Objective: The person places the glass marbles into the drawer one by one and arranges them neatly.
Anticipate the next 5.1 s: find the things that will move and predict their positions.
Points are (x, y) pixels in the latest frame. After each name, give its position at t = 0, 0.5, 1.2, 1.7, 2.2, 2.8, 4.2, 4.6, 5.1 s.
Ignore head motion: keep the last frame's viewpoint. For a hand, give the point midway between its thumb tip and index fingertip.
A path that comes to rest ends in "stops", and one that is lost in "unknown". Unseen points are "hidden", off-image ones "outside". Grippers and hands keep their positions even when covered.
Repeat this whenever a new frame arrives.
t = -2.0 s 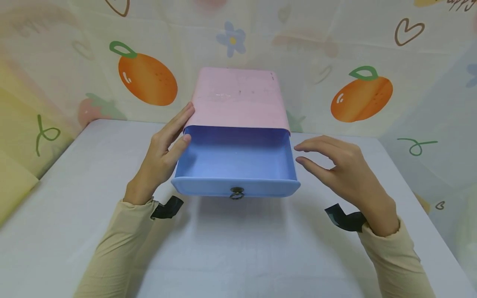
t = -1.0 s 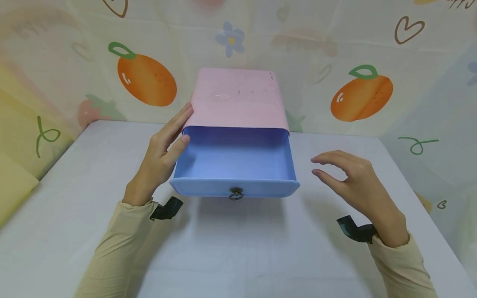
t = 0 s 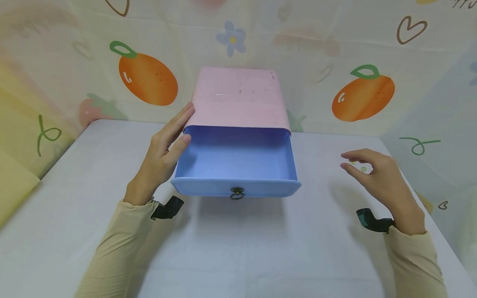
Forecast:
clear glass marble: hidden hidden hidden hidden hidden (366, 179) (362, 182) (358, 179) (354, 174)
right hand: (337, 162) (348, 165) (352, 171) (354, 176) (356, 179) (360, 182) (355, 182) (351, 180) (346, 176)

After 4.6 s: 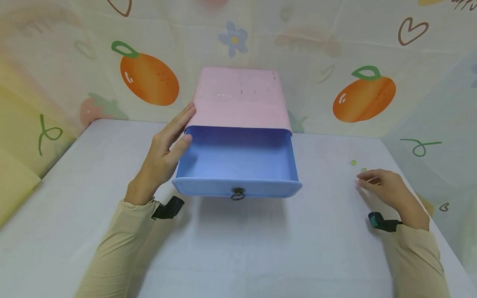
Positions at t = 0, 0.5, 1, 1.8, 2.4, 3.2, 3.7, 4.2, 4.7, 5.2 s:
clear glass marble: (359, 180) (355, 175) (349, 173) (343, 170) (339, 168) (334, 168) (328, 161) (314, 152) (297, 146) (282, 146)
right hand: (352, 181) (347, 177) (341, 174) (335, 171) (332, 170) (327, 170) (322, 165) (308, 156) (291, 150) (278, 150)

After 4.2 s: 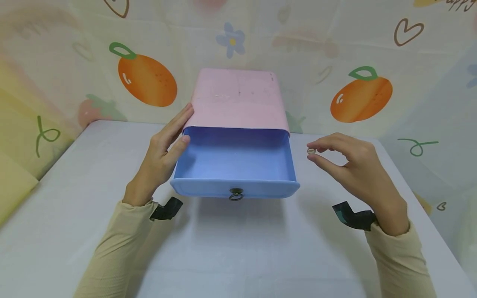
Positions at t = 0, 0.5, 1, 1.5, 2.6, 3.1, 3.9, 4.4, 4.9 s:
clear glass marble: (312, 151) (295, 146) (280, 146) (267, 145) (257, 156) hidden hidden hidden hidden
right hand: (305, 156) (289, 150) (276, 150) (263, 150) (255, 157) (260, 154) (283, 151) (294, 152) (313, 149)

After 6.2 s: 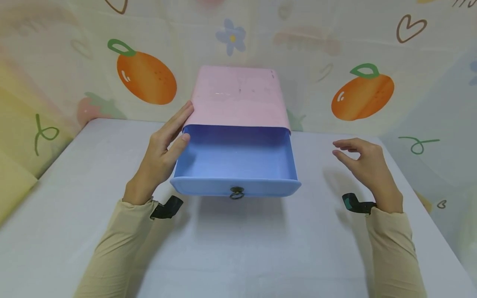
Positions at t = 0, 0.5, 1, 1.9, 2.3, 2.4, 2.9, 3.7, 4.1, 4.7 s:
right hand: (329, 148) (336, 150) (343, 153) (351, 162) (352, 165) (353, 166) (354, 170) (353, 175) (351, 172) (349, 169)

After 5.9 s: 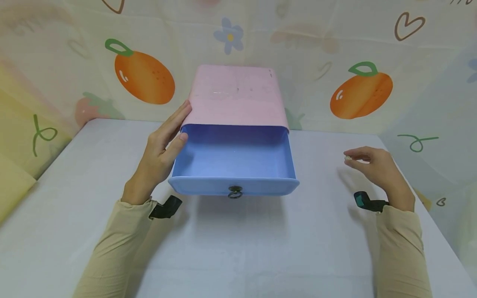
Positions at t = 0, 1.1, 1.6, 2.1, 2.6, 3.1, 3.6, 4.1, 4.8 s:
pale green glass marble: (347, 158) (341, 152) (337, 150) (336, 146) (333, 143) (326, 145) (322, 148) (313, 154) (296, 156)
right hand: (339, 158) (333, 152) (330, 151) (329, 147) (327, 145) (320, 149) (315, 151) (307, 156) (291, 159)

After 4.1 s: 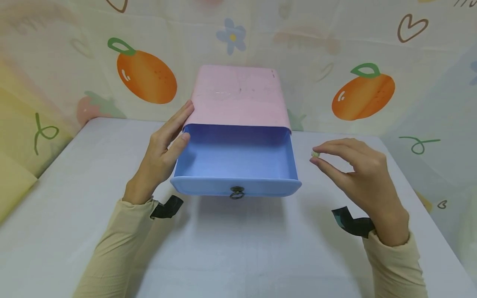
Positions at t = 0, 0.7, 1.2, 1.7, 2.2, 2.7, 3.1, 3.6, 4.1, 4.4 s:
pale green glass marble: (315, 155) (299, 157) (283, 154) (270, 151) (264, 151) (262, 153) (255, 174) hidden hidden hidden
right hand: (310, 157) (293, 160) (278, 157) (267, 155) (259, 156) (257, 157) (257, 156) (266, 153) (281, 152) (286, 155)

